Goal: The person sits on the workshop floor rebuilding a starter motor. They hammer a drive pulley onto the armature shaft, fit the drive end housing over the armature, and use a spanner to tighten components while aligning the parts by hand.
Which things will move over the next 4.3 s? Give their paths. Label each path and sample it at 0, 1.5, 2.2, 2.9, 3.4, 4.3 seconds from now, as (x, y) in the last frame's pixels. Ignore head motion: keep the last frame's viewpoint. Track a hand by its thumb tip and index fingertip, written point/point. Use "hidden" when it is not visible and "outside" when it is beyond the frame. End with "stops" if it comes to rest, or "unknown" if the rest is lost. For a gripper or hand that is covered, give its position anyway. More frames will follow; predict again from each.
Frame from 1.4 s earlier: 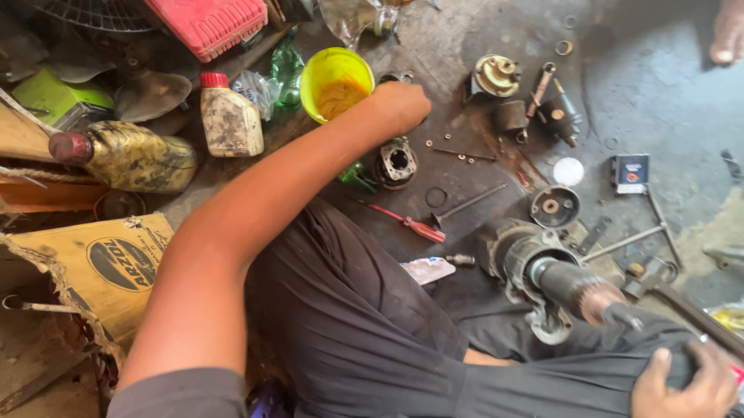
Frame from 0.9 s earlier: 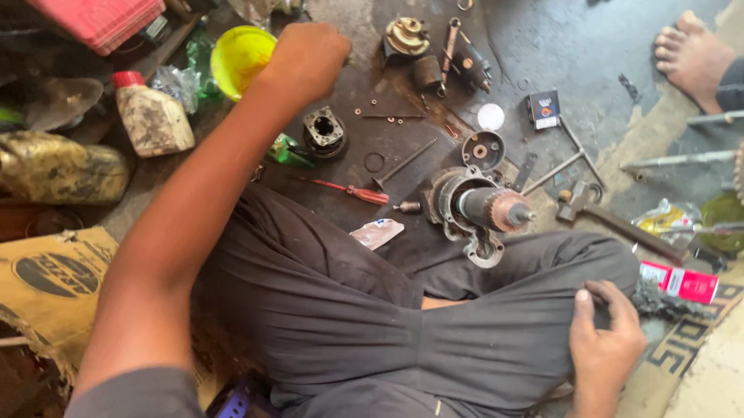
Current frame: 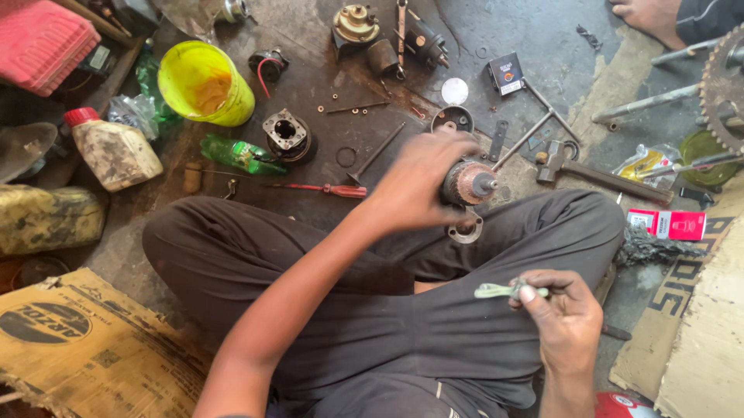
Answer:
starter armature with copper commutator: (470, 182) (467, 181) (386, 146) (369, 191) (282, 167) (353, 159)
silver cast starter housing: (464, 221) hidden (446, 214) (508, 282) (498, 174) (467, 191)
pale green plastic fork lever: (506, 290) (507, 175) (480, 166) (531, 221) (495, 129) (491, 158)
left hand: (475, 212)/(468, 150) (473, 203)/(476, 159) (406, 160)/(419, 135) (400, 193)/(399, 158) (322, 175)/(314, 134) (395, 173)/(385, 140)
right hand: (527, 291)/(535, 282) (500, 192)/(517, 173) (434, 264)/(500, 157) (535, 262)/(559, 222) (509, 200)/(519, 138) (475, 194)/(499, 174)

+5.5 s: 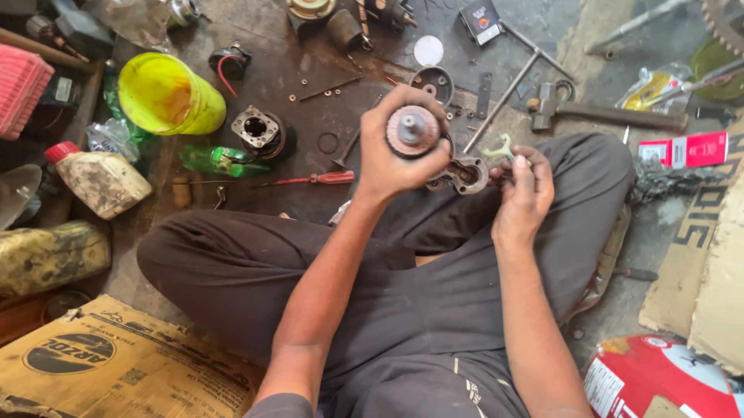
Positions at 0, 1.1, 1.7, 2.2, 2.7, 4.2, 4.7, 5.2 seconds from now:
starter armature with copper commutator: (413, 131) (426, 151) (431, 152) (437, 147) (423, 147) (482, 109) (467, 115) (456, 131)
pale green plastic fork lever: (501, 151) (491, 140) (466, 119) (474, 126) (465, 122) hidden hidden hidden
left hand: (445, 140)/(436, 117) (444, 161)/(435, 129) (454, 161)/(443, 133) (460, 159)/(445, 124) (461, 156)/(445, 119) (513, 148)/(498, 105) (490, 141)/(482, 95) (479, 154)/(475, 113)
right hand: (522, 160)/(518, 151) (495, 160)/(494, 150) (459, 144)/(461, 133) (466, 142)/(469, 133) (465, 144)/(463, 132) (489, 173)/(505, 149) (476, 159)/(488, 143) (472, 165)/(480, 151)

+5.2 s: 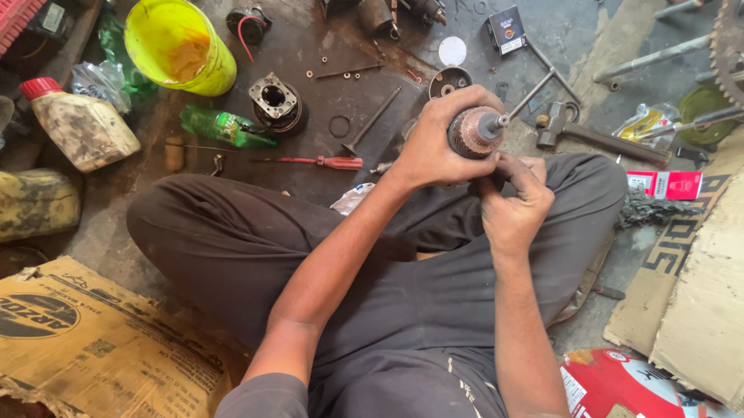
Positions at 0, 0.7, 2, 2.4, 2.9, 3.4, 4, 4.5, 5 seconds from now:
starter armature with copper commutator: (477, 132) (482, 144) (467, 157) (468, 141) (457, 165) (456, 154) (449, 151) (452, 151) (459, 153)
silver cast starter housing: hidden hidden (485, 180) (478, 179) (478, 195) (473, 186) (475, 179) (478, 178) (484, 176)
left hand: (496, 157)/(498, 117) (499, 170)/(503, 131) (460, 186)/(479, 126) (469, 171)/(466, 110) (453, 198)/(460, 141) (481, 168)/(460, 124) (458, 184)/(461, 119) (455, 189)/(460, 112) (460, 190)/(469, 112)
right hand: (479, 169)/(490, 156) (483, 182)/(494, 174) (486, 171)/(486, 153) (491, 178)/(485, 164) (494, 178)/(485, 167) (493, 171)/(485, 161) (485, 178)/(476, 158) (477, 175)/(479, 158) (483, 179)/(483, 163)

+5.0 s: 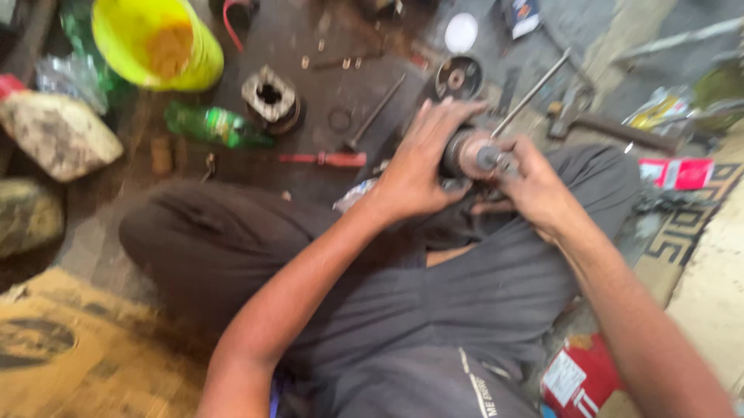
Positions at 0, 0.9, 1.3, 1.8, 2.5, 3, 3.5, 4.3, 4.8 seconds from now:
silver cast starter housing: (494, 172) (489, 179) (490, 177) (488, 178) (488, 177) (461, 164) (452, 161) stops
round metal end cap: (458, 78) (458, 78) (458, 78) (458, 78) (458, 78) (458, 78) (458, 78) (457, 80) (558, 68)
red-handled screwdriver: (322, 159) (322, 159) (322, 159) (322, 159) (322, 159) (322, 159) (322, 159) (322, 159) (298, 160)
left hand: (468, 186)/(482, 106) (464, 188)/(477, 108) (480, 198)/(486, 100) (462, 186)/(474, 118) (467, 186)/(476, 100) (417, 183)/(403, 74) (325, 205)/(314, 169) (404, 185)/(395, 148) (374, 191)/(360, 160)
right hand: (491, 172)/(490, 154) (497, 175)/(484, 161) (498, 172)/(487, 162) (496, 172)/(481, 159) (489, 167)/(478, 158) (507, 183)/(494, 171) (616, 206)/(637, 193) (450, 121)/(452, 56) (537, 93)/(561, 46)

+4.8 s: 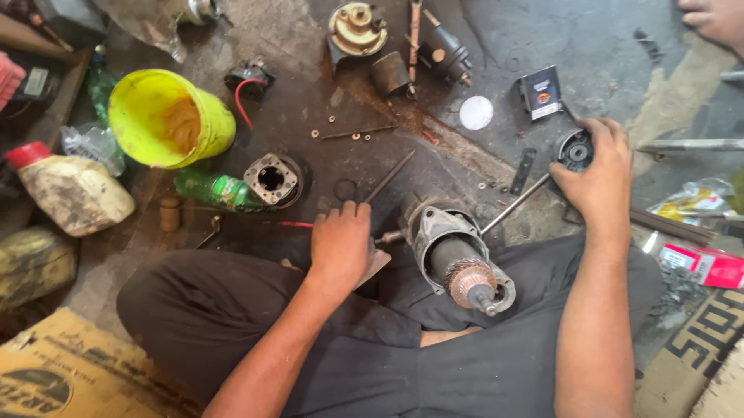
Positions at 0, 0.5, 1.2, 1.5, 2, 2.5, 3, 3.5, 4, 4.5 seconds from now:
silver cast starter housing: (451, 255) (451, 255) (473, 243) (473, 231) (453, 255) stops
small metal solenoid plunger: (392, 237) (392, 237) (342, 174) (327, 189) (453, 341) (484, 398) (500, 386) (536, 336) (499, 293) (507, 292)
red-handled screwdriver: (300, 225) hidden hidden hidden (321, 212) stops
long steel engine valve: (389, 179) (377, 123) stops
left hand: (378, 250)/(366, 217) (352, 194)/(342, 167) (352, 182)/(341, 168) (346, 176)/(344, 162) (449, 336)/(450, 333) (473, 362)/(461, 368) (485, 371)/(472, 373) (470, 362)/(456, 328) (415, 287)/(420, 273) (430, 287)/(428, 275)
right hand: (556, 164)/(586, 121) (484, 162)/(491, 134) (516, 266)/(528, 231) (457, 248)/(466, 234) (490, 353)/(486, 322) (465, 382)/(487, 376) (496, 359)/(484, 362) (516, 327)/(537, 305) (511, 299)/(507, 270) (520, 292)/(522, 261)

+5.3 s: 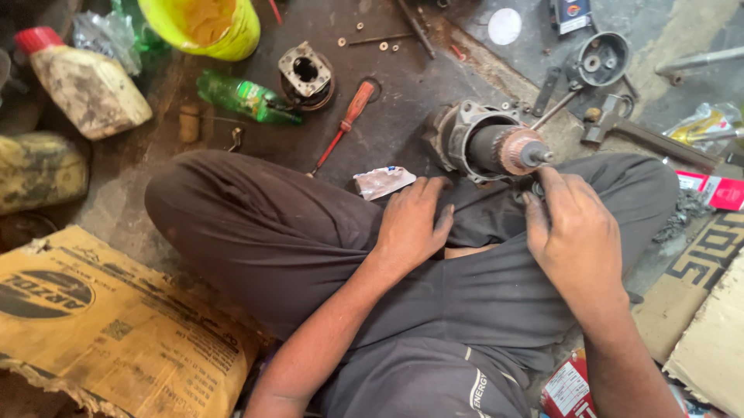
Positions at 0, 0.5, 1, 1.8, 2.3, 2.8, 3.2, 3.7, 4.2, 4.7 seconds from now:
silver cast starter housing: (488, 147) (488, 147) (483, 163) (488, 166) (486, 170) (507, 172) (520, 173) (505, 180) (506, 186) (499, 182)
left hand: (451, 210)/(445, 186) (430, 184)/(416, 144) (469, 187)/(496, 108) (504, 186)/(514, 111) (490, 194)/(508, 105) (496, 178)/(504, 115) (512, 190)/(514, 119) (518, 190)/(515, 121) (518, 194)/(517, 124) (508, 196)/(515, 127)
right hand: (528, 198)/(541, 168) (526, 141)/(510, 152) (510, 139)/(504, 138) (537, 119)/(521, 135) (533, 118)/(512, 135) (535, 114)/(503, 132) (543, 127)/(508, 135) (533, 134)/(506, 141) (532, 132)/(502, 141) (524, 140)/(500, 145)

